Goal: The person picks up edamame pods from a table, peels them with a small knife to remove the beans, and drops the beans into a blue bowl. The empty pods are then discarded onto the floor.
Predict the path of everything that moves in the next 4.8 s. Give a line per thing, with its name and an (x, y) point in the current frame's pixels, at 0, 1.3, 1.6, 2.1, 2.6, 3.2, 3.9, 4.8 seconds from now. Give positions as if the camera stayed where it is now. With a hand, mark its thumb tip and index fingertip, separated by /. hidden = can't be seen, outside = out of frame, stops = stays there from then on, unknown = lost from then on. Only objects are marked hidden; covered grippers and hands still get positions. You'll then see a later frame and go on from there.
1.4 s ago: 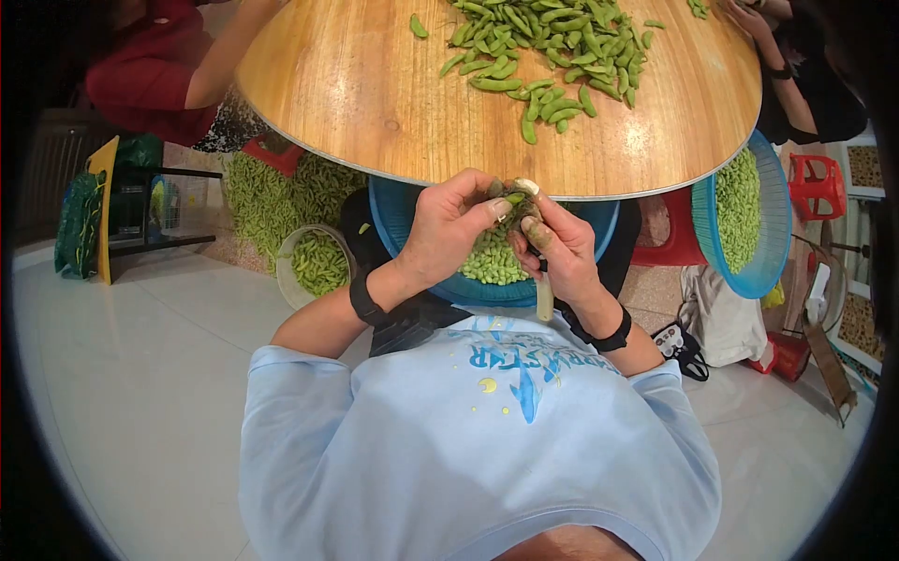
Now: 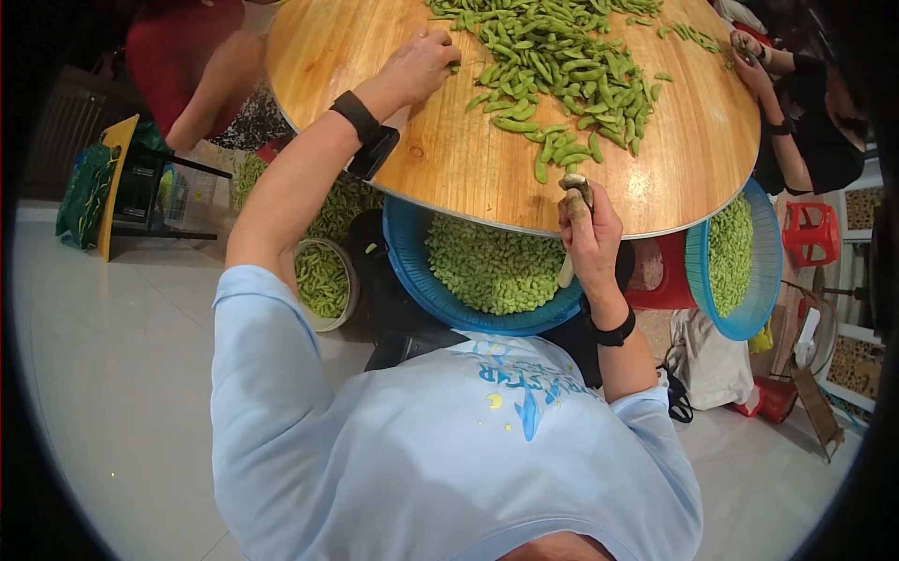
small knife with cream handle: (570, 255) (545, 287) (552, 297) (536, 313) (545, 260) (556, 304) (558, 292) (551, 310)
green edamame pod: (454, 65) (537, 205) (543, 220) (523, 220) (516, 244) hidden hidden hidden
green edamame pod: (515, 125) (515, 125) (515, 125) (515, 125) (515, 125) (520, 122) (547, 188) (546, 204)
left hand: (444, 60)/(455, 51) (522, 210)/(514, 184) (525, 217)/(525, 201) (512, 226)/(516, 207) (502, 252)/(508, 240) (500, 123)/(507, 114) (531, 207)/(534, 188) (524, 212)/(533, 199)
right hand: (572, 198)/(564, 185) (547, 226)/(530, 190) (553, 234)/(530, 205) (543, 237)/(524, 230) (524, 252)/(531, 230) (545, 255)/(533, 235) (568, 214)/(546, 195) (561, 220)/(546, 216)

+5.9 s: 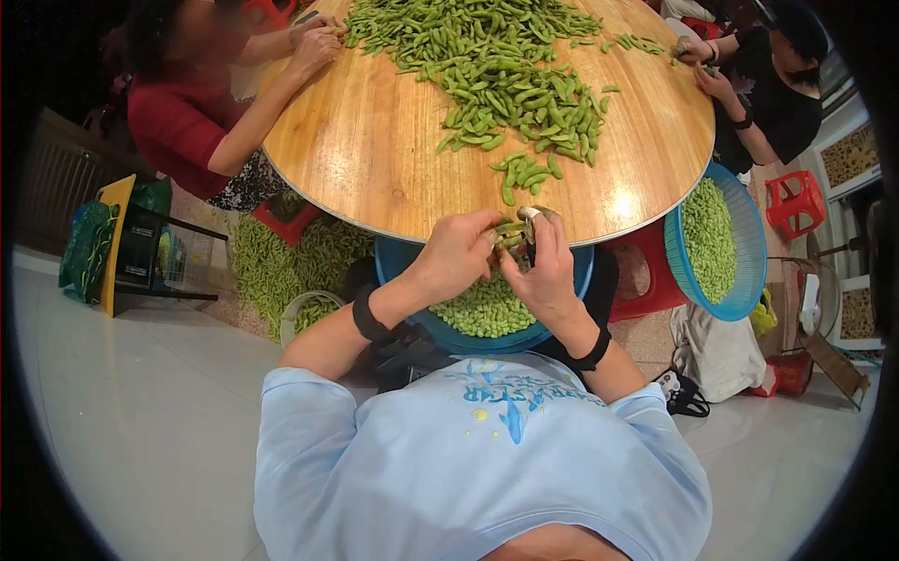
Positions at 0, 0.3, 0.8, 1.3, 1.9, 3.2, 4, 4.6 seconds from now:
small knife with cream handle: (531, 245) (520, 259) (526, 297) (545, 282) (528, 293) (530, 281) (547, 282) (550, 295)
green edamame pod: (508, 231) (503, 239) (412, 308) hidden hidden hidden hidden hidden
green edamame pod: (445, 142) (445, 142) (445, 142) (444, 130) (508, 218) hidden hidden hidden
left hand: (492, 235)/(505, 231) (492, 247)/(502, 241) (413, 303)/(402, 295) (438, 137)/(436, 131) (499, 221)/(498, 222) (456, 231)/(451, 229) (523, 199)/(527, 199) (521, 215)/(529, 207)
right hand: (507, 252)/(526, 212) (505, 262)/(515, 226) (508, 303)/(514, 290) (535, 229)/(526, 213) (520, 236)/(504, 207) (511, 285)/(517, 273) (553, 214)/(535, 199) (549, 230)/(530, 213)

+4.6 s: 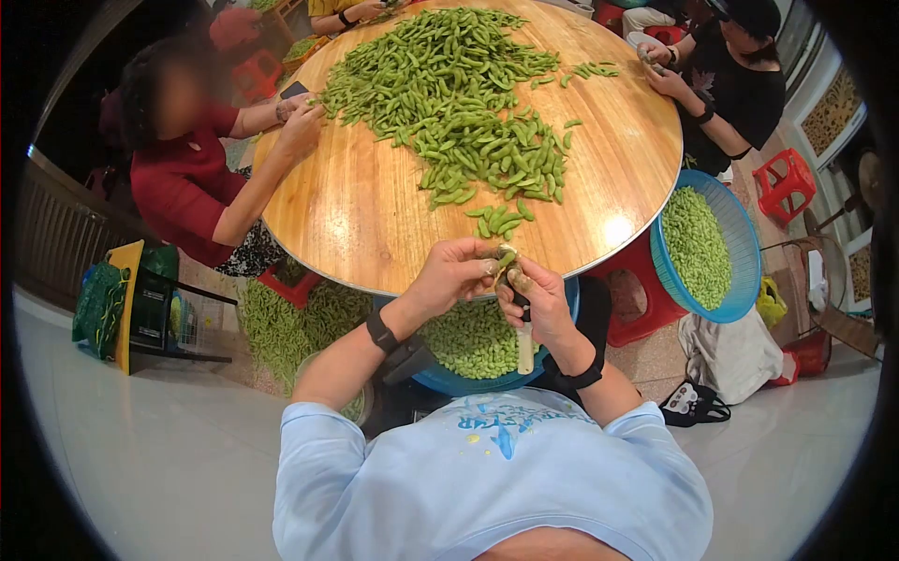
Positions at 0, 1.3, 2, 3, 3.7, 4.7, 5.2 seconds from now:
small knife with cream handle: (525, 331) (501, 307) (530, 336) (522, 337) (507, 330) (531, 321) (526, 337)
green edamame pod: (506, 259) (462, 322) hidden hidden hidden hidden hidden
green edamame pod: (477, 243) (477, 243) (481, 242) (497, 277) (425, 341) hidden hidden
left hand: (490, 262)/(499, 254) (447, 328)/(448, 324) (472, 245)/(476, 232) (485, 275)/(488, 275) (422, 340)/(417, 335) (505, 245)/(507, 239) (493, 257)/(497, 259)
right hand: (516, 273)/(498, 260) (495, 309)/(492, 294) (518, 288)/(504, 270) (508, 289)/(492, 266) (491, 334)/(485, 319) (532, 262)/(518, 246) (525, 278)/(507, 258)

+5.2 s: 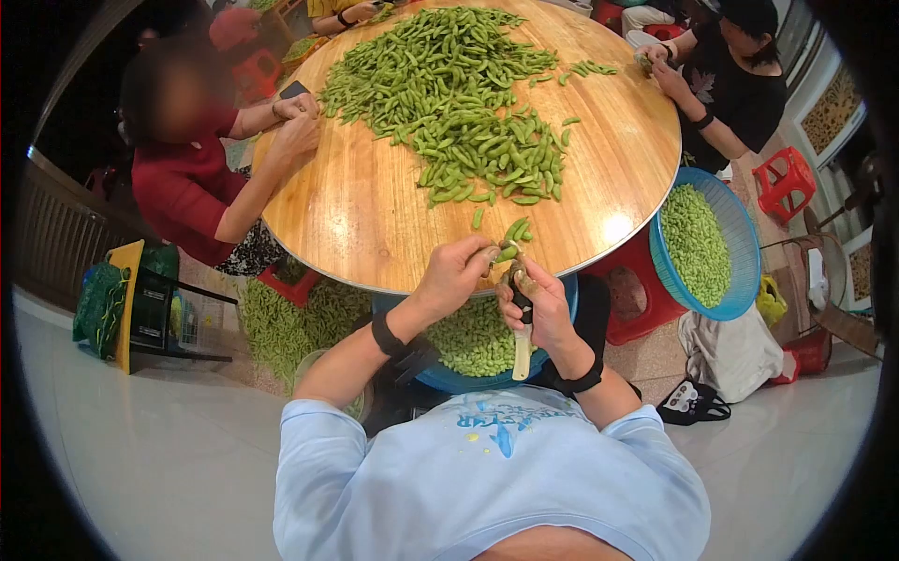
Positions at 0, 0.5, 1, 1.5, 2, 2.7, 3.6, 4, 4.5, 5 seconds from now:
small knife with cream handle: (524, 334) (526, 339) (515, 345) (514, 350) (516, 276) (501, 297) (500, 325) (535, 339) (518, 335) (522, 335)
green edamame pod: (506, 254) (503, 260) (502, 261) (494, 261) (492, 261) (483, 288) hidden hidden hidden hidden
green edamame pod: (478, 217) (478, 217) (478, 217) (478, 217) (478, 217) (478, 217) (478, 217) (483, 215) (497, 267) (496, 275)
left hand: (491, 254)/(495, 256) (488, 251)/(504, 258) (483, 274)/(487, 258) (482, 271)/(479, 259) (476, 268)/(483, 257) (464, 302)/(474, 288) (426, 272)/(436, 260) (479, 223)/(483, 214) (493, 265)/(490, 266) (484, 272)/(492, 273)
right hand: (523, 274)/(505, 255) (523, 273)/(507, 262) (511, 275)/(500, 262) (510, 277)/(492, 264) (493, 273)/(505, 245) (482, 303)/(493, 281) (480, 333)/(480, 318) (525, 294)/(512, 276) (510, 282)/(497, 256) (509, 288)/(490, 268)

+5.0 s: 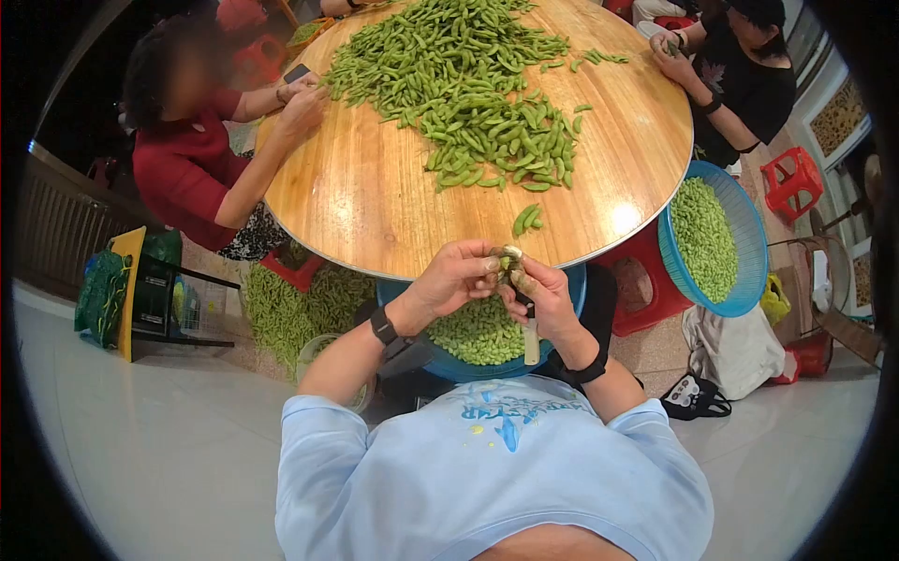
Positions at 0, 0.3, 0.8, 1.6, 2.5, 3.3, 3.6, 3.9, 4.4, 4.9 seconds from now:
small knife with cream handle: (531, 325) (528, 289) (527, 310) (541, 323) (545, 337) (538, 342) (530, 338) (525, 337) (525, 315) (525, 324)
green edamame pod: (524, 219) (524, 219) (524, 219) (525, 246) (518, 256) (513, 256) (509, 255) (509, 251) (515, 248) (509, 252)
left hand: (493, 260)/(501, 261) (500, 270)/(504, 270) (449, 274)/(459, 265) (515, 252)/(517, 242) (502, 258)/(498, 254) (501, 276)/(508, 259) (493, 269)/(497, 255) (497, 262)/(495, 255) (500, 249)/(496, 248) (495, 257)/(497, 247)
right hand: (519, 276)/(500, 255) (508, 289)/(507, 262) (507, 315)/(503, 301) (539, 264)/(521, 249) (537, 268)/(518, 264) (528, 269)/(514, 261) (522, 265)/(509, 264) (517, 270)/(504, 271) (519, 270)/(508, 244) (523, 269)/(507, 246)

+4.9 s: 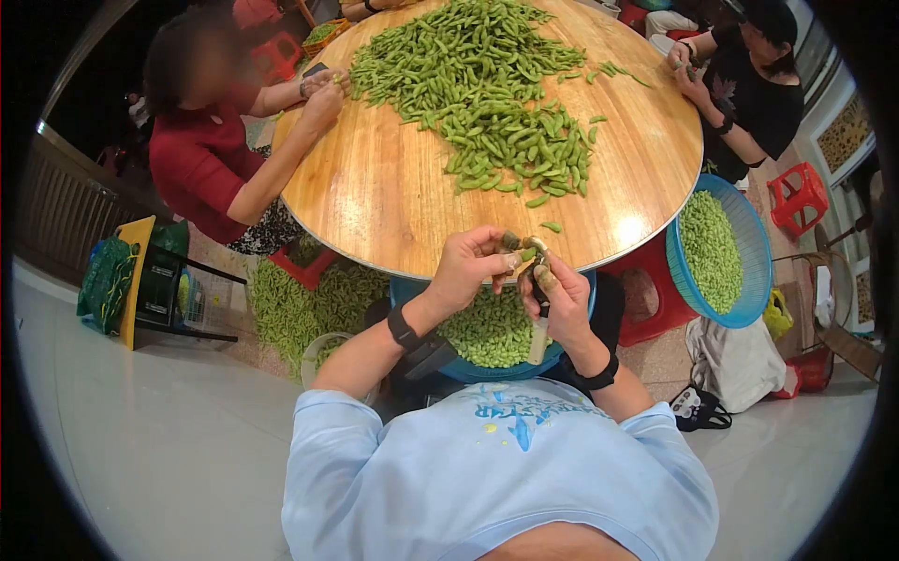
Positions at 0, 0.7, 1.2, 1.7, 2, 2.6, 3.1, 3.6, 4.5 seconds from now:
small knife with cream handle: (541, 324) (540, 328) (544, 340) (525, 335) (539, 324) (536, 320) (551, 310) (543, 290) (549, 318)
green edamame pod: (527, 254) (521, 265) (515, 266) (516, 251) (521, 264) (514, 274) (521, 269) (514, 274) (518, 287)
left hand: (514, 257)/(516, 249) (509, 260)/(515, 258) (504, 275)/(509, 261) (505, 248)/(509, 256) (511, 270)/(510, 262) (516, 278)/(513, 269) (512, 271)/(514, 276) (501, 281)/(505, 257) (507, 294)/(509, 269)
right hand: (540, 271)/(526, 248) (534, 277)/(517, 255) (535, 275)/(519, 268) (528, 267)/(516, 264) (533, 267)/(525, 269) (523, 278)/(521, 274) (526, 277)/(531, 271) (528, 286)/(531, 270) (519, 293)/(519, 286)

